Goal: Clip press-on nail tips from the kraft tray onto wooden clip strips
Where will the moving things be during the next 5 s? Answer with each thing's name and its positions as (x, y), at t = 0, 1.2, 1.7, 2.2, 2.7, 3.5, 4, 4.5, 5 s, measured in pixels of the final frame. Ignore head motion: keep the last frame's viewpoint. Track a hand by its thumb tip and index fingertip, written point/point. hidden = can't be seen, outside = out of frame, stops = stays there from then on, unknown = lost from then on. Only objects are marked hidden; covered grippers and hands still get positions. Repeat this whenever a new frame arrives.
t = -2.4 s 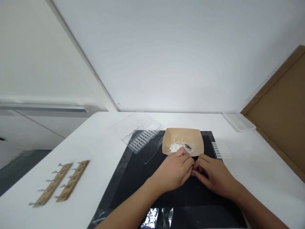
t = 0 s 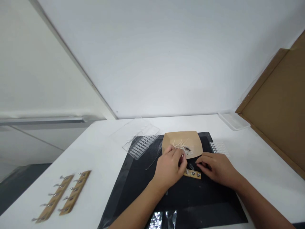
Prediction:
clear plastic sprue of nail tips: hidden (163, 190) (163, 187) (167, 179) (167, 175) (168, 176) (166, 178) (166, 175) (169, 175)
left hand: (184, 156)/(184, 158) (154, 172)/(153, 172) (162, 194)/(160, 184) (166, 184)/(165, 183) (164, 177)/(162, 185) (165, 175)/(166, 170) (168, 180)/(166, 174) (168, 177)/(166, 180) (166, 176)/(165, 173)
right hand: (200, 165)/(198, 166) (202, 153)/(202, 155) (201, 156)/(199, 157) (202, 155)/(202, 159) (201, 157)/(201, 160) stops

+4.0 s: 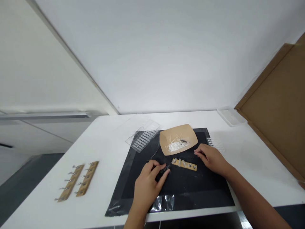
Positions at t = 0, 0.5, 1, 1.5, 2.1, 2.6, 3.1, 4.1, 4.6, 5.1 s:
clear plastic sprue of nail tips: (165, 169) (165, 166) (168, 167) (167, 167) (167, 168) (164, 176) (164, 176) (163, 177) (165, 174) (179, 147)
left hand: (167, 170)/(165, 165) (166, 168)/(165, 170) (165, 167)/(165, 165) (164, 165)/(163, 168) (163, 158)/(162, 156) (158, 161)/(157, 163) (161, 178)/(159, 170) (159, 179)/(161, 179) (160, 180)/(162, 179) (178, 148)/(178, 148)
right hand: (197, 153)/(197, 154) (197, 153)/(197, 154) (197, 153)/(197, 155) (196, 154)/(196, 156) (196, 155)/(196, 156) (196, 155)/(196, 157) (196, 155)/(197, 156) (197, 153)/(198, 154) (198, 152)/(198, 154) (198, 149)/(199, 149)

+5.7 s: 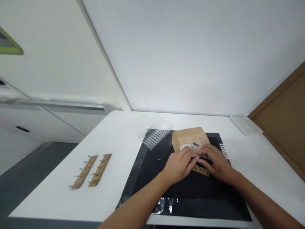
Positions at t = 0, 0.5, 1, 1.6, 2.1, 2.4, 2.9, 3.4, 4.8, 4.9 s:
right hand: (199, 160)/(196, 154) (201, 157)/(199, 157) (203, 160)/(199, 159) (201, 160)/(199, 161) (202, 160)/(199, 160) (203, 159)/(199, 160) (202, 161)/(200, 162) (202, 160)/(200, 161) (209, 157)/(208, 160) (209, 157)/(208, 160)

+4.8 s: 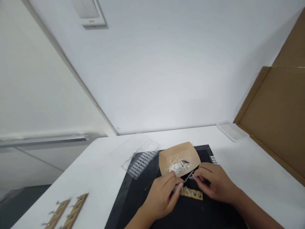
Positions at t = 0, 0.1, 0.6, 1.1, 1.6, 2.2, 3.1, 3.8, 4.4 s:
clear plastic sprue of nail tips: (189, 176) (190, 177) (189, 178) (191, 176) (189, 180) (189, 184) (189, 189) stops
clear press-on nail tip: hidden hidden hidden (189, 192) (188, 206) stops
left hand: (180, 185)/(184, 185) (181, 187)/(185, 186) (182, 188)/(184, 189) (185, 194)/(187, 193) (185, 192)/(185, 191) (185, 193)/(187, 188) (186, 193)/(188, 193) (184, 191)/(188, 190) (184, 188)/(187, 188)
right hand: (197, 177)/(197, 181) (198, 177)/(198, 180) (198, 177)/(198, 181) (199, 176)/(198, 180) (197, 180)/(197, 184) (195, 183)/(196, 186) (194, 187)/(192, 190) (193, 188)/(192, 190) (193, 190)/(197, 194)

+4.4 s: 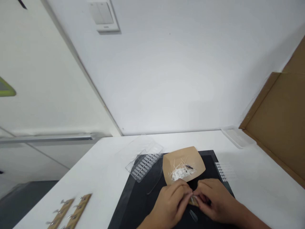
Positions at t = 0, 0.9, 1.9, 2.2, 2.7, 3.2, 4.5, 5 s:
clear plastic sprue of nail tips: (193, 197) (194, 199) (194, 199) (194, 200) (193, 197) (192, 195) (193, 189) (191, 187)
clear press-on nail tip: hidden hidden hidden hidden hidden (197, 198) (207, 224) (207, 224)
left hand: (189, 194)/(192, 195) (190, 196)/(193, 197) (190, 197)/(193, 198) (190, 198)/(193, 199) (190, 198)/(192, 200) (187, 193)/(192, 191) (189, 190)/(192, 189) (189, 187)/(192, 184)
right hand: (198, 197)/(202, 202) (199, 200)/(204, 205) (198, 200)/(203, 206) (198, 200)/(203, 206) (198, 200)/(202, 208) (204, 201)/(206, 204) (196, 191)/(196, 192) (195, 189)/(194, 190)

